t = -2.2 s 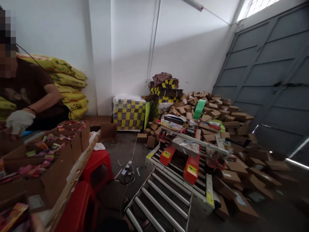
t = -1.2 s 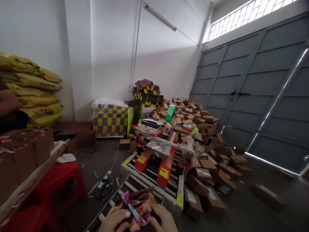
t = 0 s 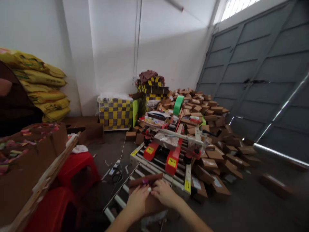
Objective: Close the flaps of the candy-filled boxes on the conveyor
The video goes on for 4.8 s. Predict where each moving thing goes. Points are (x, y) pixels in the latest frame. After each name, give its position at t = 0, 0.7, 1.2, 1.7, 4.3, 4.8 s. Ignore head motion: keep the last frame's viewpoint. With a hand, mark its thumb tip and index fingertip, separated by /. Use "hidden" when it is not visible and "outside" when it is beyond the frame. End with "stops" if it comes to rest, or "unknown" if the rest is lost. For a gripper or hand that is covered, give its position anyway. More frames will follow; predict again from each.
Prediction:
candy-filled cardboard box: (147, 195) (152, 195) (150, 203) (148, 207) hidden hidden
left hand: (144, 196)/(152, 189) (147, 190)/(142, 173) (146, 195)/(145, 193) (149, 200)/(149, 194) unknown
right hand: (152, 189)/(151, 192) (156, 184)/(156, 177) (154, 191)/(155, 186) (155, 194)/(157, 180) unknown

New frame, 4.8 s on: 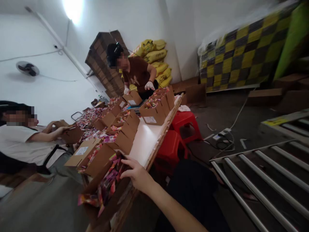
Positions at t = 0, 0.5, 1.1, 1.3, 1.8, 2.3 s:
candy-filled cardboard box: (105, 188) (218, 164) (308, 192) (304, 189) (292, 192) (299, 198)
right hand: (128, 172)/(119, 177) (274, 197)/(251, 186) outside outside outside outside

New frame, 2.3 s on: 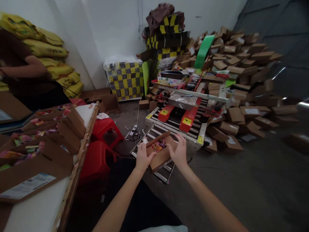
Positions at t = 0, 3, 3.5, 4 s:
candy-filled cardboard box: hidden hidden (164, 142) (161, 148)

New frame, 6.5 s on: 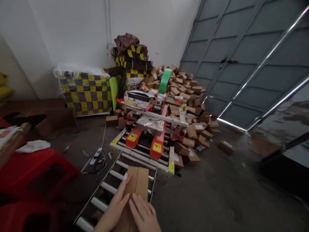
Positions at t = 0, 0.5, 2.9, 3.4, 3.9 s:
candy-filled cardboard box: (133, 197) (142, 154) hidden hidden hidden
candy-filled cardboard box: hidden hidden (126, 187) (133, 178) (134, 190)
left hand: (128, 193)/(129, 177) (95, 216)/(96, 210) (115, 201)/(111, 180) unknown
right hand: (127, 226)/(129, 205) (136, 164)/(139, 152) (144, 192)/(138, 190) (130, 186)/(130, 172) (127, 194)/(131, 173)

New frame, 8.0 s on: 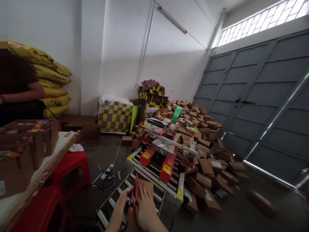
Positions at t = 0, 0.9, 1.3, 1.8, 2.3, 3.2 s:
candy-filled cardboard box: (140, 205) (145, 209) (144, 207) (145, 213) (144, 211) (146, 228)
left hand: (129, 198)/(131, 190) (141, 198)/(138, 184) (146, 204)/(146, 190) (145, 205)/(148, 196) (145, 197)/(146, 186) (144, 193)/(142, 197)
right hand: (135, 207)/(134, 190) (148, 198)/(150, 189) (143, 221)/(137, 215) (150, 209)/(151, 205) (149, 207)/(147, 191) (150, 213)/(146, 197)

